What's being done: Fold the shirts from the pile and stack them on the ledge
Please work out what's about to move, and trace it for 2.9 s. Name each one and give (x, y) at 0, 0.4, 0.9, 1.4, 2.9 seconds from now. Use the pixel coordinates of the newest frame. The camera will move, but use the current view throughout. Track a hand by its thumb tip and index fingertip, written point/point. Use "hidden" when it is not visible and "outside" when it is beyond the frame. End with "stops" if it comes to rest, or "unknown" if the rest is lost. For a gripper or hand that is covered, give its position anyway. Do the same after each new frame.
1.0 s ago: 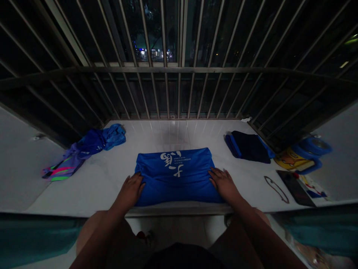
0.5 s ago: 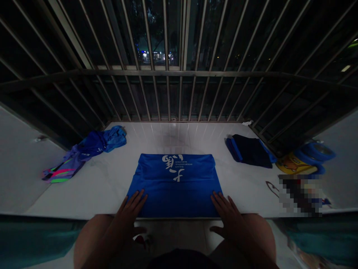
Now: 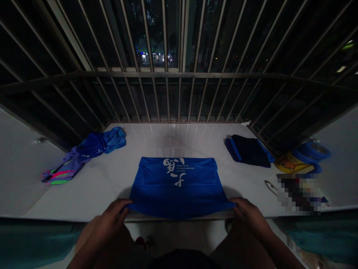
blue shirt with white lettering: (178, 187) (178, 173) (179, 173) (186, 179) (181, 182)
left hand: (129, 201)/(132, 196) (143, 167)/(139, 163) (148, 172)/(150, 168) (163, 205)/(165, 189) (157, 218)/(166, 217)
right hand: (231, 201)/(228, 199) (220, 171)/(221, 174) (216, 175)/(218, 174) (230, 168)/(232, 167) (183, 222)/(178, 219)

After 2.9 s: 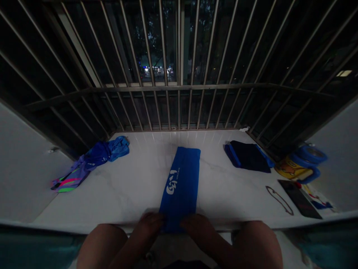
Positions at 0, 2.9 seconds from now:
left hand: (158, 226)/(167, 225) (167, 190)/(169, 188)

